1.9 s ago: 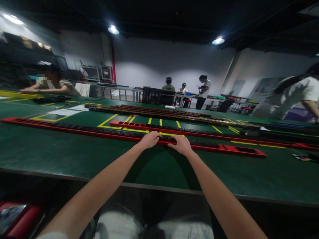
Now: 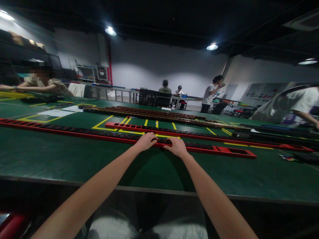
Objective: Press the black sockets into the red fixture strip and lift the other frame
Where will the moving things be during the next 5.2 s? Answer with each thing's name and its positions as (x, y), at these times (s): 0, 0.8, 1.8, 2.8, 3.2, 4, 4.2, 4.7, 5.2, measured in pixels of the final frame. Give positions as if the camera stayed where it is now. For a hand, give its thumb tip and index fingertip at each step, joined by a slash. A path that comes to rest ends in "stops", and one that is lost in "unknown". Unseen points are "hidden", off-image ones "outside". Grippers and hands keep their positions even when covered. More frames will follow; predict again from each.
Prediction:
left hand: (157, 140)/(157, 140) (157, 141)/(158, 141) (157, 140)/(158, 140) (158, 142)/(161, 141) (158, 142)/(160, 141) (158, 144)/(162, 141) stops

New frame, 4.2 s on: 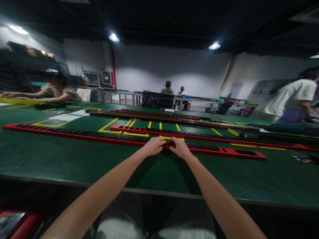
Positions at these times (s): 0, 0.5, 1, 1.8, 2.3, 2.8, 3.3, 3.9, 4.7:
left hand: (162, 147)/(168, 144) (163, 147)/(169, 144) (163, 148)/(169, 143) (164, 147)/(161, 141) (162, 148)/(158, 142) (162, 148)/(158, 142) (164, 147)/(167, 142) (164, 148)/(170, 144) (165, 148)/(170, 144)

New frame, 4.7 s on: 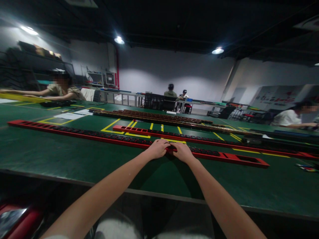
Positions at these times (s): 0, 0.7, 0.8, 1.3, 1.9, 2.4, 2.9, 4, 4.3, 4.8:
left hand: (166, 150)/(171, 146) (176, 145)/(174, 146) (176, 146)/(175, 147) (174, 149)/(177, 148) stops
right hand: (173, 151)/(170, 144) (183, 153)/(179, 146) stops

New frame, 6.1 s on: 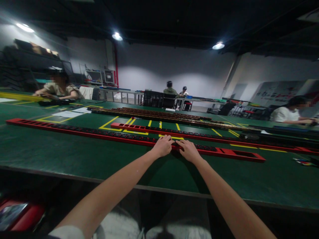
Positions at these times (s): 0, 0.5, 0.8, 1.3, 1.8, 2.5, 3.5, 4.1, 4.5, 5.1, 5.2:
left hand: (171, 145)/(174, 143) (171, 145)/(174, 142) (173, 149)/(179, 145) (180, 148)/(184, 145) (177, 145)/(180, 142) (178, 146)/(181, 144) (176, 147)/(181, 144) (177, 147)/(181, 144) (177, 147)/(181, 144) (177, 148)/(182, 143) (178, 149)/(184, 143)
right hand: (180, 149)/(176, 141) (180, 149)/(176, 141) (183, 148)/(182, 142) (186, 148)/(180, 144) (184, 148)/(180, 144) (185, 147)/(181, 144) (184, 148)/(181, 143) (184, 147)/(181, 143) (184, 147)/(181, 145) (186, 148)/(181, 144) (187, 149)/(182, 142)

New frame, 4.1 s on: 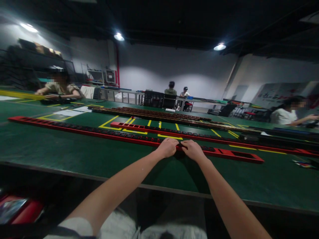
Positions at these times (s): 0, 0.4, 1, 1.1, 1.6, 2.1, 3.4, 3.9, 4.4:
left hand: (175, 147)/(179, 144) (175, 147)/(180, 144) (175, 148)/(181, 143) (176, 149)/(183, 143) (181, 150)/(185, 145) (181, 149)/(185, 146) (182, 150)/(188, 147) (188, 150)/(193, 145) (189, 150)/(193, 146)
right hand: (183, 147)/(180, 143) (183, 147)/(179, 145) (184, 148)/(180, 144) (185, 149)/(180, 142) (188, 145)/(185, 145) (188, 145)/(185, 145) (195, 147)/(190, 145) stops

